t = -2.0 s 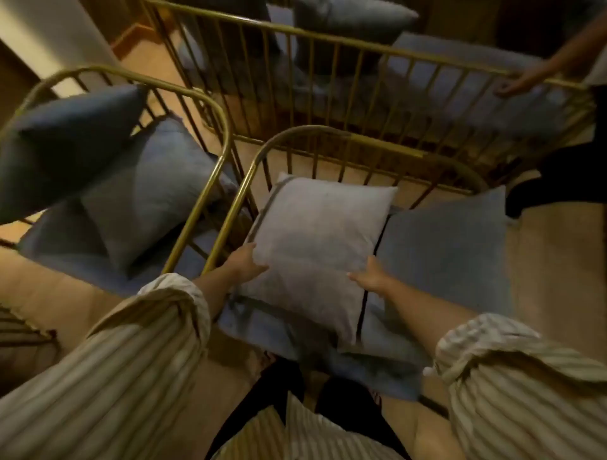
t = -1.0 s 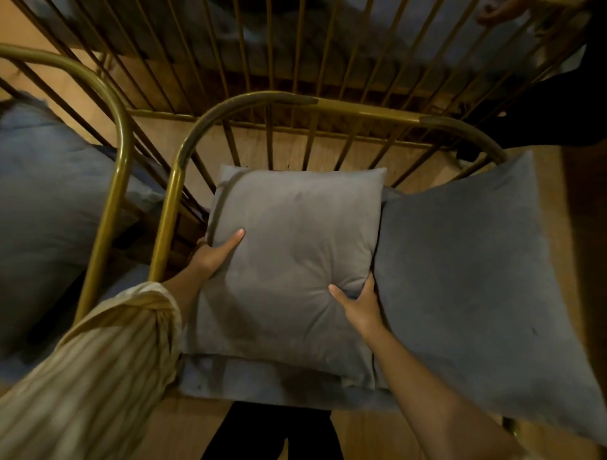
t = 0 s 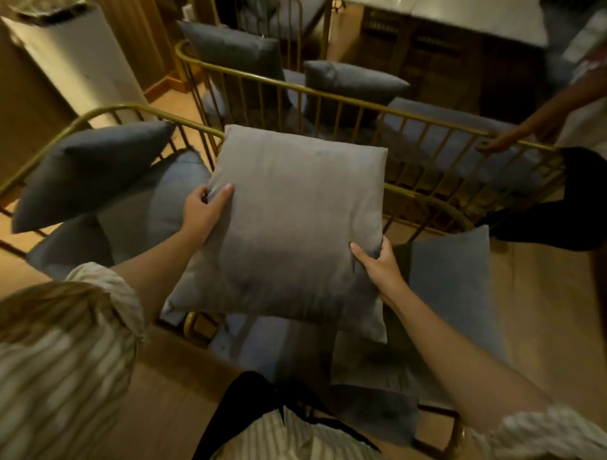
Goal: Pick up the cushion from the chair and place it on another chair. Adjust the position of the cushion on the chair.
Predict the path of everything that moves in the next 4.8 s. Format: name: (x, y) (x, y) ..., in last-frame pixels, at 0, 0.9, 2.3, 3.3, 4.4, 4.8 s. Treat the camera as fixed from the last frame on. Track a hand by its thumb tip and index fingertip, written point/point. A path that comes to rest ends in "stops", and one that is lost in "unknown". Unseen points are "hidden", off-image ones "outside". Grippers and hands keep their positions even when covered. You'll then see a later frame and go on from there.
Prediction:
light grey square cushion: (289, 228) (138, 154) (173, 199) stops
blue-grey square cushion: (441, 299) (441, 299) (441, 299) (417, 312) (344, 300) (329, 313)
left hand: (231, 186)/(222, 190) (22, 106)/(0, 95) (269, 221)/(263, 201) (357, 293)/(342, 299) (298, 265)/(283, 273) (288, 282)/(269, 287)
right hand: (350, 242)/(373, 231) (166, 153)/(200, 145) (362, 261)/(380, 262) (459, 312)/(492, 322) (386, 328)/(398, 334) (378, 340)/(382, 338)

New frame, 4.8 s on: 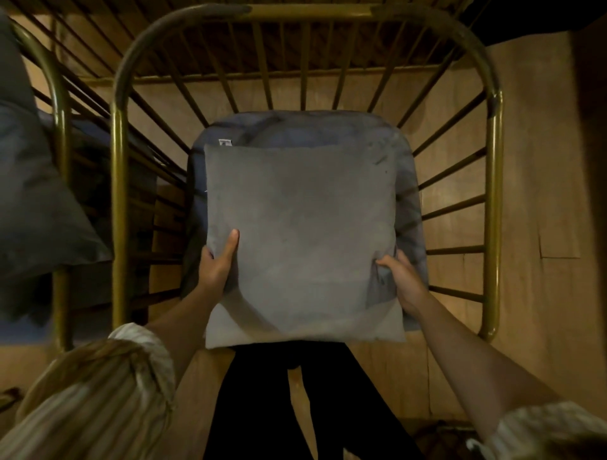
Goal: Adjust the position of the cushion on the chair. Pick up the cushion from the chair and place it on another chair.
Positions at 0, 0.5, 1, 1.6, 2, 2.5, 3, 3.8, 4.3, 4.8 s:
light grey square cushion: (28, 190) (28, 190) (28, 190) outside outside (120, 73) outside (308, 52) (311, 42) (311, 42)
left hand: (232, 231)/(214, 243) (237, 226)/(195, 216) outside outside outside outside outside outside/(163, 1) (140, 108)/(90, 82) outside
right hand: (375, 257)/(377, 245) (347, 238)/(370, 227) (163, 188)/(185, 152) outside/(9, 125) outside/(4, 133) outside/(199, 47) outside outside/(413, 45) (287, 70)/(302, 86) outside/(19, 70)

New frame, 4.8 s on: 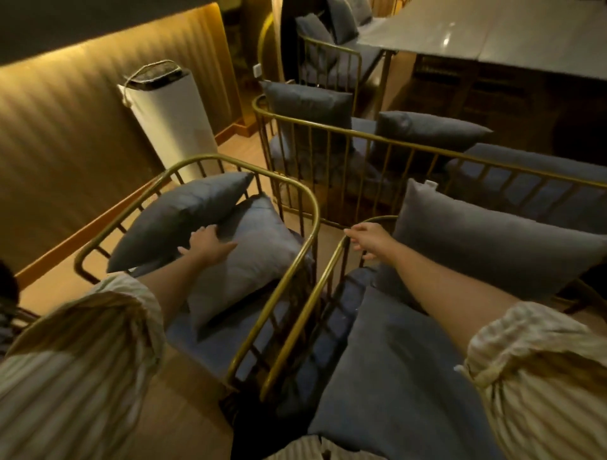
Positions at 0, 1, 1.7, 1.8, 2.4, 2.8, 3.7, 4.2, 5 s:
plump grey cushion: (180, 218) (182, 215) (201, 231) (203, 231) (233, 228) (304, 249) (406, 373) (406, 367) (406, 367)
left hand: (237, 242)/(219, 227) (137, 225)/(129, 233) (138, 209)/(147, 232) (135, 205)/(146, 229) (158, 194)/(169, 205) (217, 196)/(232, 209) (383, 390)/(375, 323) (327, 370)/(338, 318) (176, 249)/(170, 229)
right hand: (344, 231)/(349, 232) (181, 178)/(220, 187) (211, 201)/(243, 201) (218, 203)/(247, 204) (244, 201)/(274, 205) (320, 267)/(359, 260) (380, 400)/(421, 367) (370, 385)/(402, 354) (232, 269)/(253, 271)

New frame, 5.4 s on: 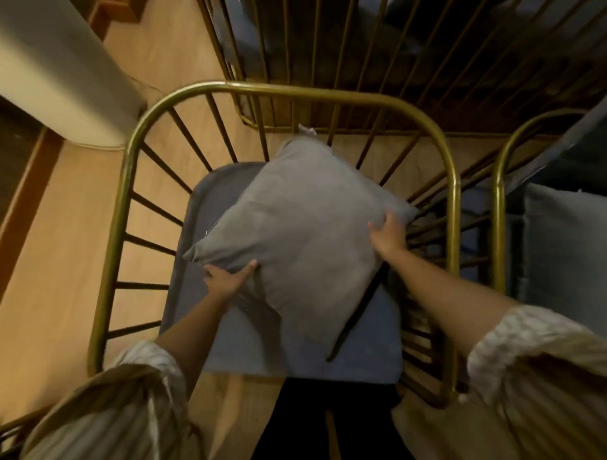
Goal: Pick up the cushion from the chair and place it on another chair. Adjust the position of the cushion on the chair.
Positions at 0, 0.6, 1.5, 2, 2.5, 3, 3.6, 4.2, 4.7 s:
plump grey cushion: (569, 256) (569, 256) (569, 256) (569, 256) (569, 256) (569, 256) (556, 295) (447, 247) (317, 129)
grey square cushion: (305, 232) (297, 235) (281, 285) (288, 288) (297, 273) stops
left hand: (257, 258)/(205, 265) (260, 271)/(281, 280) (227, 273)/(202, 275) (231, 281)/(198, 282) (432, 290)/(388, 258) outside/(534, 282) outside/(538, 239) (517, 176)/(415, 183) (224, 46)/(183, 70)
right hand: (367, 223)/(383, 217) (347, 169)/(370, 177) (342, 287)/(349, 286) (344, 303)/(361, 305) (569, 310)/(563, 302) outside outside outside (496, 94)/(464, 99)

